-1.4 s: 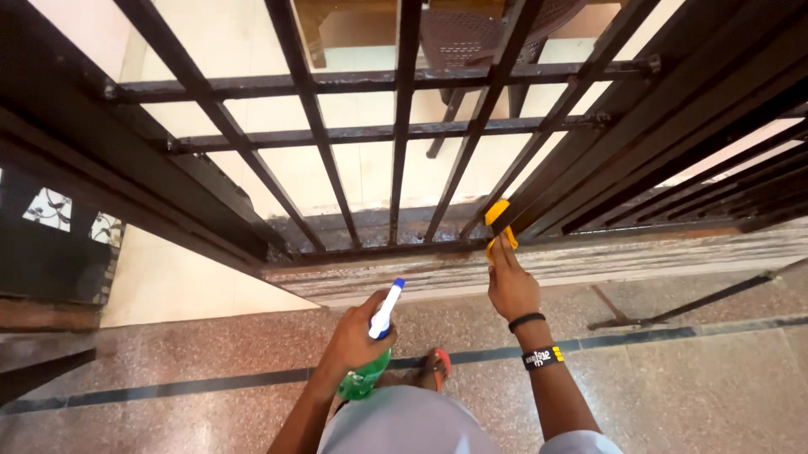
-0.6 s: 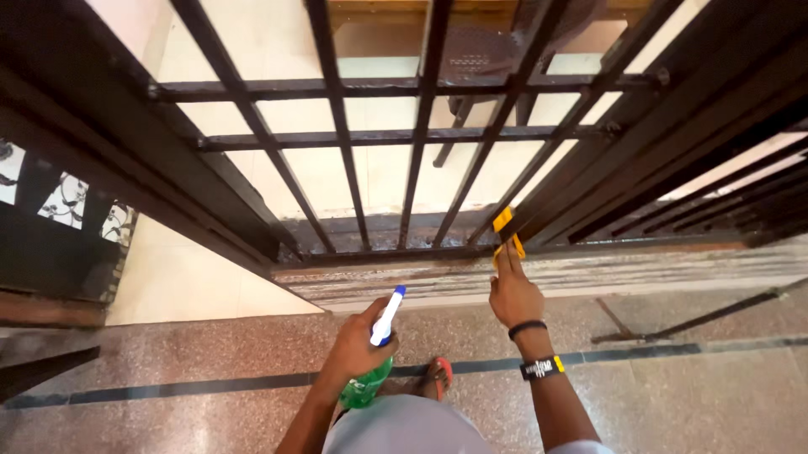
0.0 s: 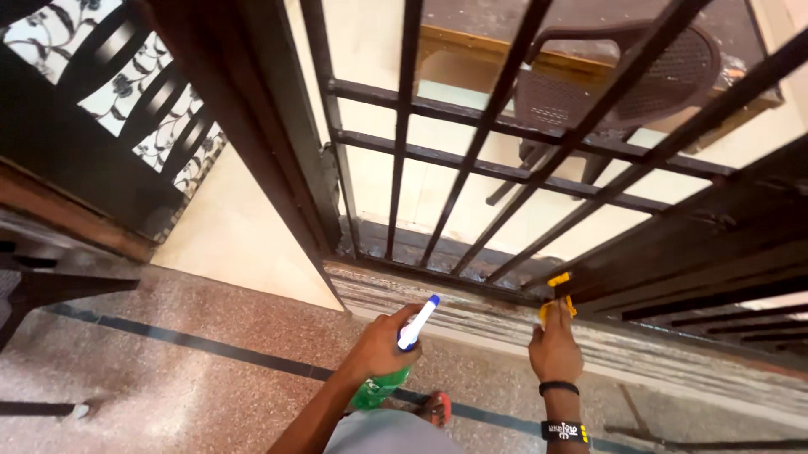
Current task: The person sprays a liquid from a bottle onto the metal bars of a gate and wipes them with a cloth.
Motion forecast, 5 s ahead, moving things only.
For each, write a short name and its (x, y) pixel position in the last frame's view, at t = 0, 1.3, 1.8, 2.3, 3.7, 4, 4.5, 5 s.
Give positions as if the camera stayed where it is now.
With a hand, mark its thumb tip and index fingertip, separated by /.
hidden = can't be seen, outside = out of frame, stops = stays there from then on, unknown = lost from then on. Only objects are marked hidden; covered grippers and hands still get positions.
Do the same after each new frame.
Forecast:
green spray bottle with white and blue nozzle: (390, 368) (401, 367) (400, 369) (382, 373) (313, 369) (316, 366) (320, 360) (324, 354)
yellow cloth: (559, 296) (555, 297) (556, 298) (525, 291) (391, 254) (399, 251) (388, 250) (385, 257)
left hand: (418, 349)/(423, 306) (428, 348)/(438, 308) (427, 353)/(437, 310) (405, 356)/(414, 317) (340, 350)/(349, 307) (341, 347)/(350, 307) (347, 345)/(353, 303) (349, 334)/(355, 294)
right hand: (534, 327)/(550, 303) (558, 312)/(548, 306) (544, 303)/(544, 299) (502, 308)/(520, 296) (382, 290)/(388, 260) (380, 286)/(394, 264) (364, 285)/(383, 259) (378, 287)/(379, 267)

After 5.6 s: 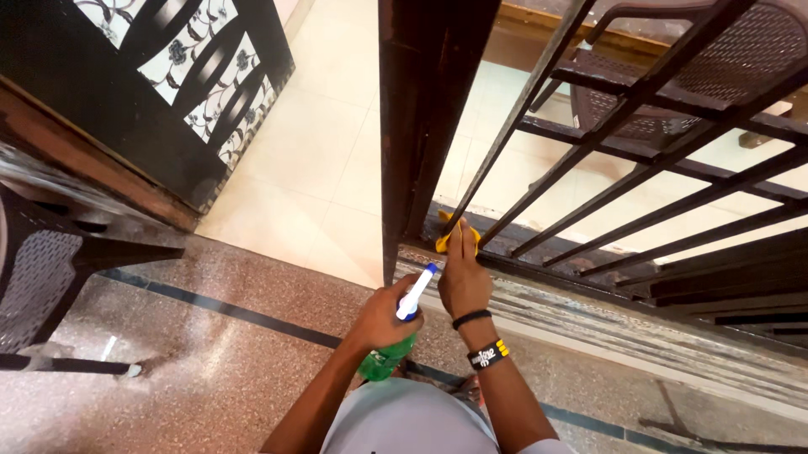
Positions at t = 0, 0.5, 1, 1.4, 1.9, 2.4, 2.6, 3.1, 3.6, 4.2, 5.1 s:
green spray bottle with white and blue nozzle: (395, 338) (401, 327) (400, 331) (399, 332) (399, 334) (410, 334) (409, 337) (418, 339) (437, 343) (445, 346) (450, 350)
yellow cloth: (457, 233) (461, 237) (462, 237) (458, 243) (477, 263) (487, 242) (491, 251) (485, 253) (481, 256) (511, 246) (504, 250)
left hand: (420, 318)/(419, 273) (427, 306)/(425, 265) (425, 312)/(425, 268) (423, 313)/(425, 270) (425, 316)/(427, 271) (436, 316)/(439, 272) (437, 319)/(439, 274) (445, 320)/(446, 276) (463, 325)/(465, 279) (471, 326)/(470, 282) (477, 330)/(479, 287)
right hand: (453, 263)/(458, 220) (451, 263)/(455, 232) (447, 260)/(457, 228) (461, 275)/(455, 237) (494, 285)/(484, 254) (483, 267)/(487, 235) (484, 287)/(490, 259) (489, 285)/(487, 253) (491, 288)/(486, 257) (509, 271)/(512, 234) (500, 270)/(506, 231)

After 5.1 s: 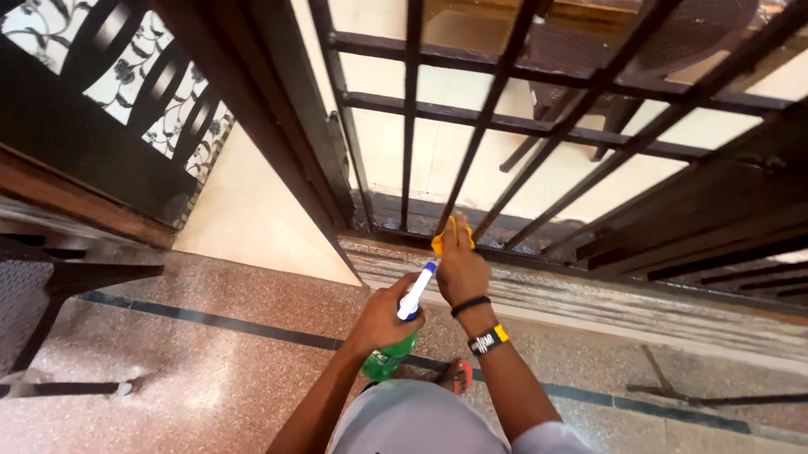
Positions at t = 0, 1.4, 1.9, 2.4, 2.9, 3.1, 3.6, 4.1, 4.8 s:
green spray bottle with white and blue nozzle: (396, 338) (404, 335) (405, 336) (405, 337) (419, 324) (419, 333) (412, 337) (423, 335) (422, 343)
yellow cloth: (452, 236) (488, 243) (483, 247) (484, 243) (489, 245) (489, 248) (499, 255) (516, 239) (521, 256)
left hand: (422, 317)/(423, 275) (429, 316)/(430, 273) (429, 316)/(432, 274) (431, 317)/(432, 277) (446, 306)/(448, 266) (448, 314)/(454, 273) (440, 317)/(445, 279) (451, 318)/(456, 276) (448, 325)/(453, 282)
right hand: (450, 256)/(451, 218) (465, 269)/(490, 230) (463, 270)/(490, 229) (468, 260)/(485, 226) (477, 262)/(487, 232) (478, 271)/(486, 235) (503, 280)/(498, 248) (507, 252)/(510, 218) (498, 277)/(524, 238)

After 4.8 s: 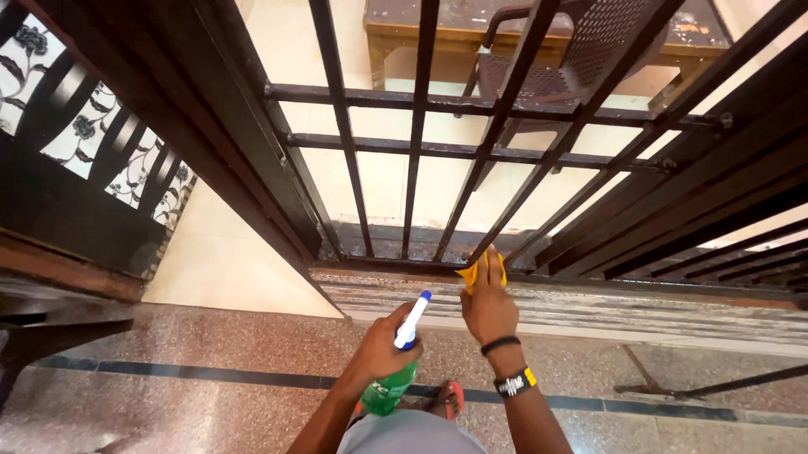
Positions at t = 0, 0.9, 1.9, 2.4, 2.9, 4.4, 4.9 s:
yellow cloth: (482, 270) (479, 257) (480, 260) (532, 274) (518, 259) (512, 256) (521, 270)
right hand: (464, 293)/(483, 252) (457, 273)/(479, 233) (483, 280)/(480, 248) (525, 284)/(537, 262) (506, 279)/(513, 243) (502, 280)/(512, 243) (502, 297)/(525, 261)

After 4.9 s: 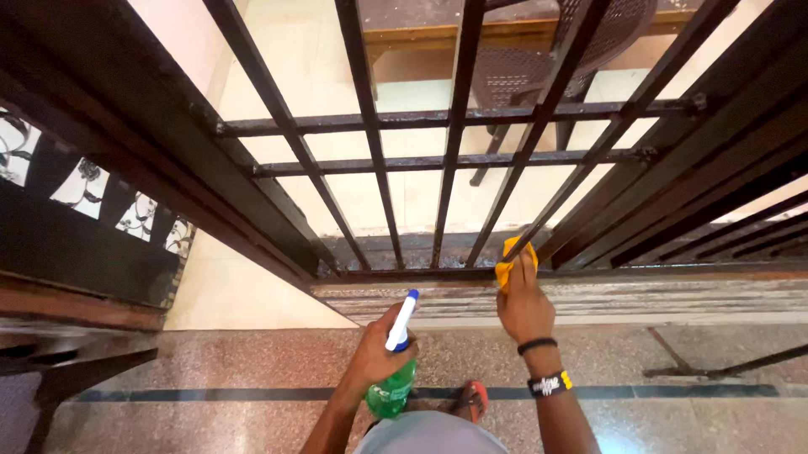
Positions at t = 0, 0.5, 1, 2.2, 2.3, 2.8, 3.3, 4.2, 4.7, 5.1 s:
green spray bottle with white and blue nozzle: (394, 370) (394, 375) (402, 378) (398, 381) (396, 380) (396, 379) (399, 380) (437, 330) (430, 354) (428, 363)
yellow cloth: (515, 261) (510, 255) (506, 252) (518, 238) (527, 225) (520, 227) (513, 244) (552, 184) (535, 249) (504, 183)
left hand: (413, 348)/(413, 304) (414, 349)/(410, 306) (421, 352)/(416, 310) (418, 356)/(414, 315) (418, 355)/(411, 314) (417, 354)/(413, 310) (419, 354)/(414, 309) (468, 317)/(467, 262) (458, 334)/(454, 287) (455, 343)/(447, 292)
right hand: (501, 291)/(518, 251) (503, 282)/(507, 250) (517, 256)/(504, 250) (526, 244)/(519, 224) (537, 234)/(533, 212) (539, 221)/(516, 214) (518, 243)/(507, 234) (573, 197)/(553, 186) (534, 264)/(532, 243) (506, 197)/(497, 190)

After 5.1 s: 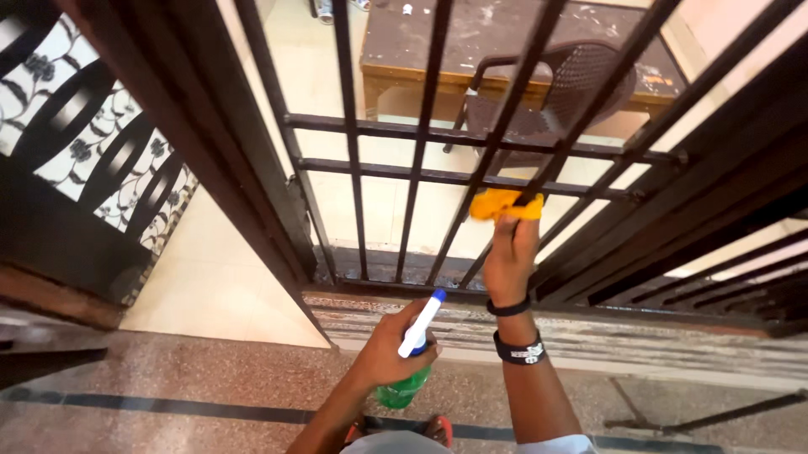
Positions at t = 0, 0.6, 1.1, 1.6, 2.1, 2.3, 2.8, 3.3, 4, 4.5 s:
green spray bottle with white and blue nozzle: (407, 366) (408, 361) (402, 355) (400, 347) (378, 287) (378, 286) (362, 277) (379, 275) (394, 287) (397, 291)
yellow cloth: (506, 204) (499, 207) (499, 214) (475, 240) (442, 242) (447, 223) (425, 251) (439, 260) (570, 253) (508, 243)
left hand: (436, 350)/(436, 301) (434, 351)/(433, 299) (429, 343)/(427, 291) (425, 336)/(427, 288) (427, 301)/(433, 260) (422, 297)/(427, 256) (398, 293)/(401, 254) (405, 294)/(409, 256) (414, 298)/(426, 257) (418, 300)/(434, 259)
right hand: (507, 216)/(498, 211) (506, 218)/(502, 203) (529, 223)/(510, 197) (491, 238)/(475, 225) (457, 237)/(436, 236) (469, 228)/(441, 217) (439, 248)/(422, 244) (445, 261)/(439, 251) (556, 271)/(576, 250) (527, 254)/(509, 231)

